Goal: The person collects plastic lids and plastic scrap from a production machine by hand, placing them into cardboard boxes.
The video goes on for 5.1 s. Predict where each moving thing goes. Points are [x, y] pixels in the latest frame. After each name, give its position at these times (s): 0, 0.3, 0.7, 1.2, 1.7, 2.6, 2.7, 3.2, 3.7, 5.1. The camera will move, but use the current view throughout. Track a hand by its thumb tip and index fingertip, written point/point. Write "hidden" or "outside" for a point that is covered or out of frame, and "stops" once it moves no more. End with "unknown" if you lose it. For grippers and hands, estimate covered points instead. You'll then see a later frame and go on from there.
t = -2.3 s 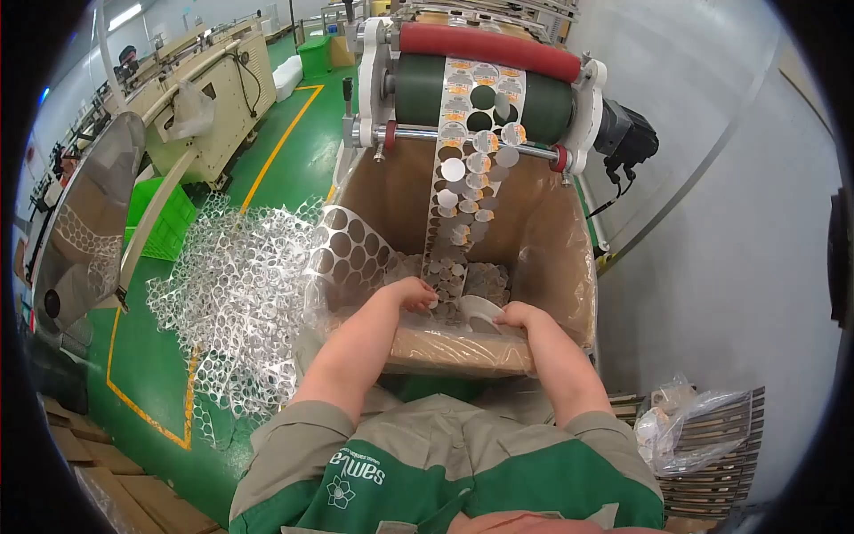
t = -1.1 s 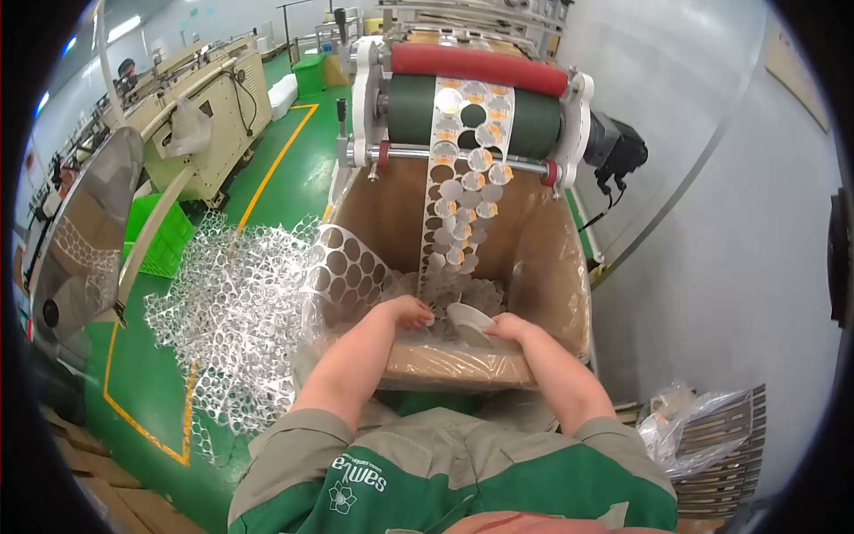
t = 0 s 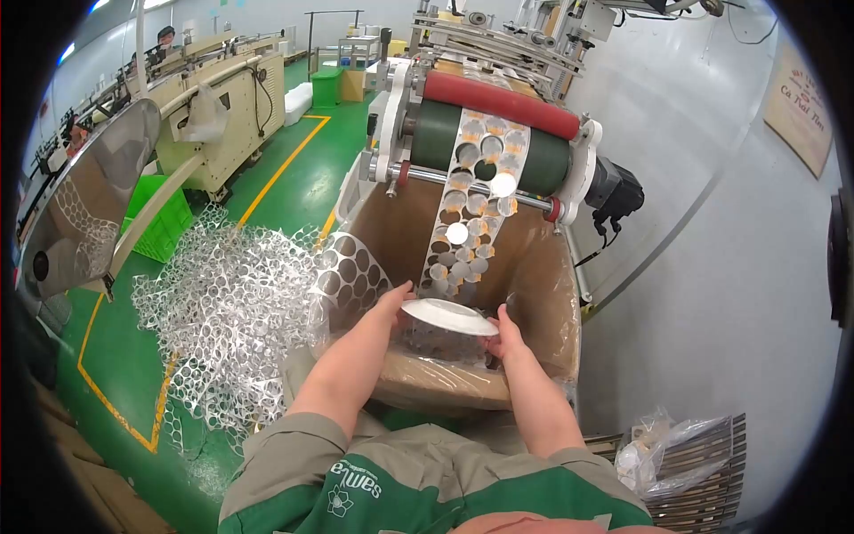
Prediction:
white plate: [450, 316] [456, 303] [450, 291] [449, 301] [450, 314] [449, 299] [452, 305] stops
left hand: [408, 283]/[415, 296] [406, 273]/[420, 295] [399, 288]/[414, 291] [404, 283]/[414, 298] [411, 295]/[415, 301] [408, 275]/[410, 289] [406, 275]/[414, 287] [404, 281]/[409, 285] [407, 289]/[410, 286] [407, 284]/[408, 277]
right hand: [502, 306]/[485, 320] [514, 304]/[491, 315] [499, 308]/[488, 312] [499, 312]/[490, 321] [493, 315]/[489, 309] [492, 317]/[490, 306] stops

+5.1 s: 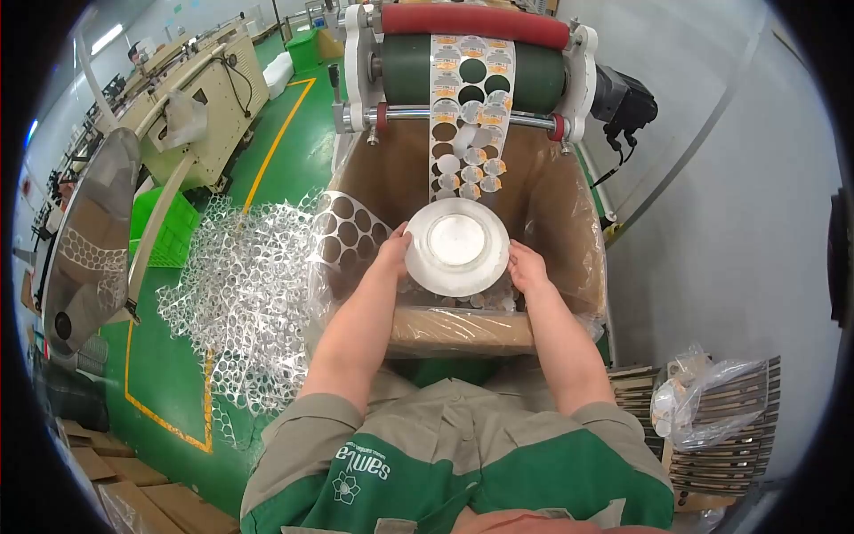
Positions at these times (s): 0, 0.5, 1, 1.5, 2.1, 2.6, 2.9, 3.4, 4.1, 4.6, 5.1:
left hand: [410, 232]/[410, 223] [401, 226]/[403, 223] [395, 220]/[412, 237] [406, 225]/[416, 235] [405, 224]/[414, 234] [409, 226]/[417, 230] [401, 225]/[419, 229] [400, 226]/[415, 240] [401, 223]/[421, 226] [401, 222]/[417, 231] [418, 236]/[426, 230]

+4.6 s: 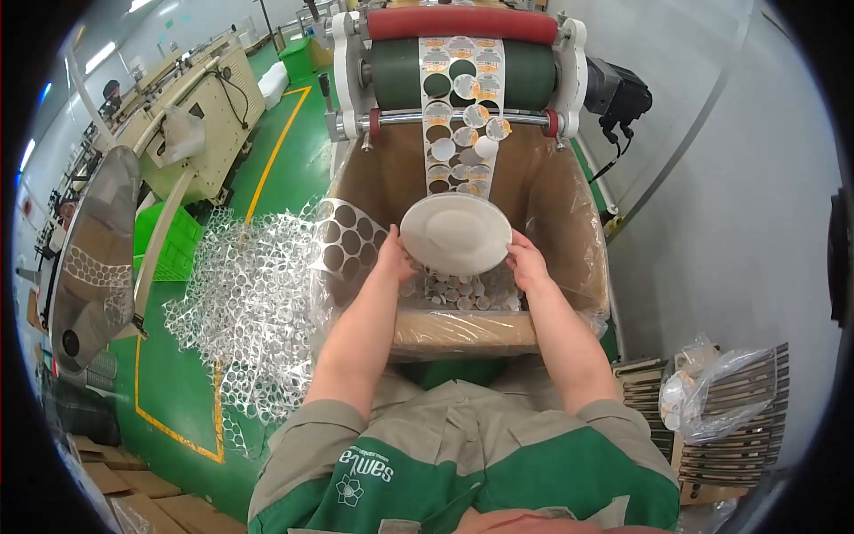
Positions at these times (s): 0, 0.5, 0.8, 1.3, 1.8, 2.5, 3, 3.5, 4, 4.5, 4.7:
white plate: [456, 234] [461, 249] [459, 250] [461, 261] [459, 244] [456, 248] [457, 241] [458, 252] [456, 251] [461, 236] [461, 233]
left hand: [399, 227]/[415, 235] [417, 239]/[425, 233] [402, 224]/[423, 231] [408, 232]/[424, 242] [407, 233]/[418, 243] [394, 226]/[416, 235] [397, 226]/[416, 244] [407, 232]/[421, 237] [402, 227]/[426, 234] [400, 226]/[419, 231] [406, 231]/[420, 232]
right hand: [509, 246]/[508, 230] [512, 247]/[506, 240] [511, 245]/[508, 228] [509, 253]/[501, 250] [509, 249]/[502, 235] [509, 245]/[504, 230] [510, 246]/[506, 234] [508, 245]/[503, 237] [507, 245]/[501, 237] [522, 237]/[514, 237] [522, 235]/[513, 241]

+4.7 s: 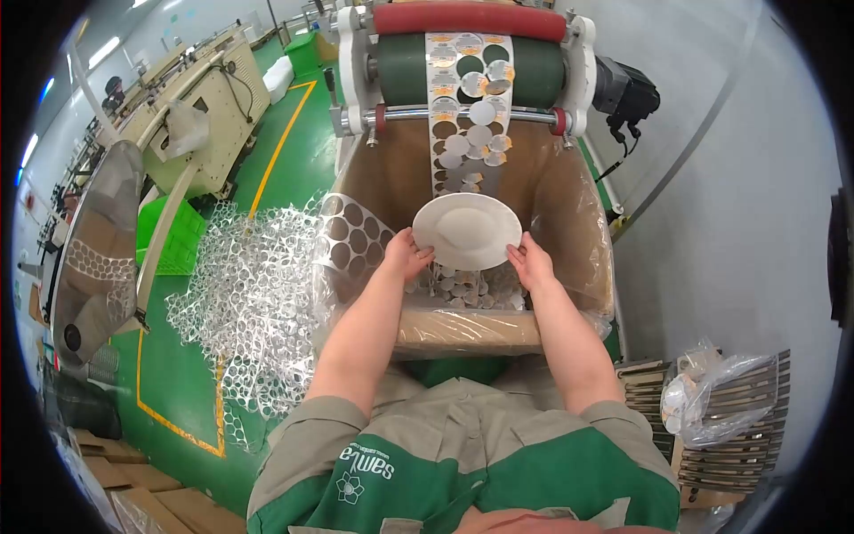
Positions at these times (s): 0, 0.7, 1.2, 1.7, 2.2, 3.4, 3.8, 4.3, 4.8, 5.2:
white plate: [467, 231] [458, 250] [459, 241] [466, 246] [466, 252] [463, 247] [475, 232] [466, 254] [465, 241] [464, 254]
right hand: [528, 234]/[518, 239] [512, 245]/[514, 233] [521, 237]/[518, 231] [532, 227]/[513, 229] [516, 241]/[506, 241] [518, 241]/[505, 243] [535, 229]/[511, 229] [520, 238]/[508, 243] [540, 226]/[513, 234] [535, 234]/[519, 249]

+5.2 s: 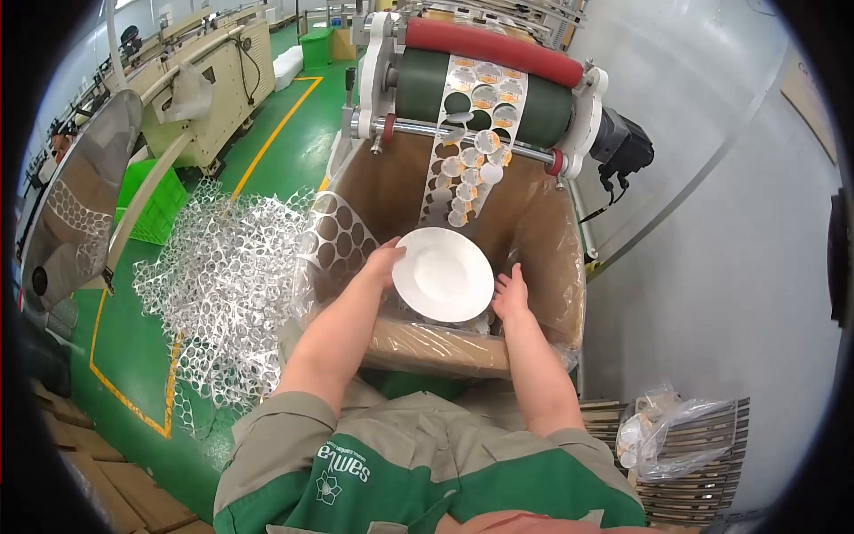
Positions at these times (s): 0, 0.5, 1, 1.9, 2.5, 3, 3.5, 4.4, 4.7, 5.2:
white plate: [443, 274] [452, 266] [452, 263] [453, 259] [438, 262] [439, 269] [453, 260] [459, 261] [445, 255] [451, 267]
left hand: [403, 251]/[404, 240] [402, 234]/[423, 249] [398, 228]/[415, 242] [400, 228]/[419, 244] [402, 240]/[409, 241] [397, 227]/[421, 235] [402, 239]/[412, 248] [413, 256]/[419, 244] [389, 228]/[412, 237] [402, 241]/[419, 251]
right hand: [516, 265]/[497, 277] [531, 259]/[503, 261] [505, 271]/[490, 281] [516, 259]/[498, 261] [496, 260]/[482, 269] [503, 261]/[484, 278] [520, 257]/[495, 255] [506, 263]/[494, 265] [493, 265]/[489, 258] [501, 271]/[495, 267]

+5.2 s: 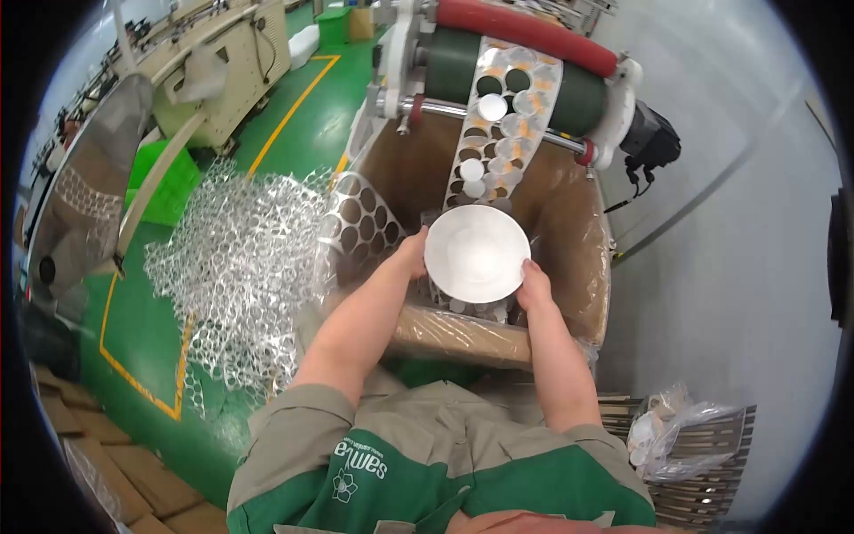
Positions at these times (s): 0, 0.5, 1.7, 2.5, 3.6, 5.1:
white plate: [476, 254] [471, 250] [474, 258] [472, 266] [486, 233] [494, 225]
left hand: [427, 225]/[443, 236] [413, 219]/[417, 228] [435, 226]/[445, 231] [424, 216]/[448, 239] [418, 205]/[443, 210] [430, 220]/[438, 221]
right hand: [526, 260]/[520, 256] [509, 262]/[508, 252] [542, 251]/[522, 255] [540, 254]/[510, 257] [557, 249]/[532, 239] [564, 249]/[531, 250]

